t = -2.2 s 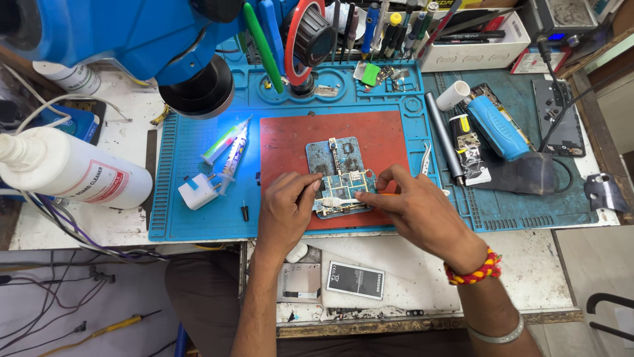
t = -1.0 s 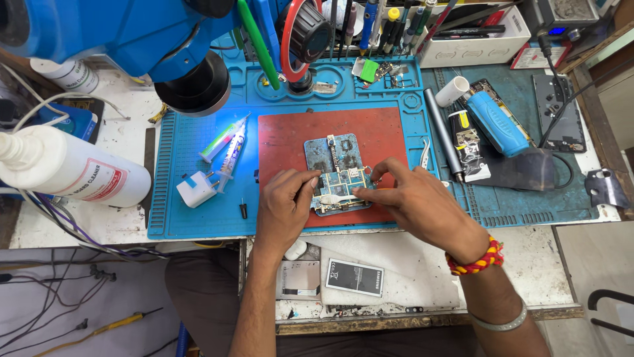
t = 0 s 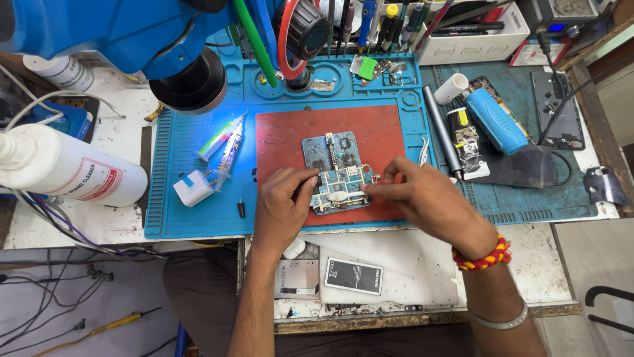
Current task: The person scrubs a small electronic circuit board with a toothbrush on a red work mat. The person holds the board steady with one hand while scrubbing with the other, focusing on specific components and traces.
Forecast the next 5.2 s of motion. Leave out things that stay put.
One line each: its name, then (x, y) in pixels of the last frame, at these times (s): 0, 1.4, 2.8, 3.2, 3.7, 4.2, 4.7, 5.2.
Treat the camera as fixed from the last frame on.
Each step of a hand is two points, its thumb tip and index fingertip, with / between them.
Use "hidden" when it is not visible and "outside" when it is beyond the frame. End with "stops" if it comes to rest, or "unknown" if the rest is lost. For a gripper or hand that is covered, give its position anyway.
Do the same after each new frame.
white and orange toothbrush: (361, 193) (350, 196) (358, 195) (349, 194) (357, 196) (360, 196) (348, 198) (347, 210)
right hand: (386, 201)/(360, 193) (377, 203)/(355, 195) (383, 203)/(360, 194) (380, 204)/(357, 194) (383, 205)/(359, 195) (391, 206)/(363, 195) (385, 212)/(355, 194) (372, 232)/(353, 207)

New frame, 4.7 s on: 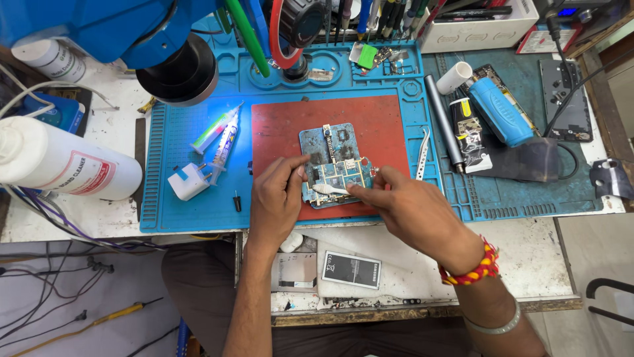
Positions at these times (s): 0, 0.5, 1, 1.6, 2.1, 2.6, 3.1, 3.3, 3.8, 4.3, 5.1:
white and orange toothbrush: (346, 191) (345, 203) (339, 200) (345, 195) (352, 182) (354, 181) (346, 183) (350, 181) (354, 180) (341, 184) (351, 182)
right hand: (384, 206)/(353, 188) (370, 226)/(351, 200) (366, 221)/(344, 198) (382, 211)/(350, 192) (384, 189)/(355, 178) (387, 186)/(356, 178) (381, 187)/(350, 180) (382, 187)/(351, 179) (386, 185)/(355, 177) (375, 189)/(346, 182) (381, 186)/(353, 179)

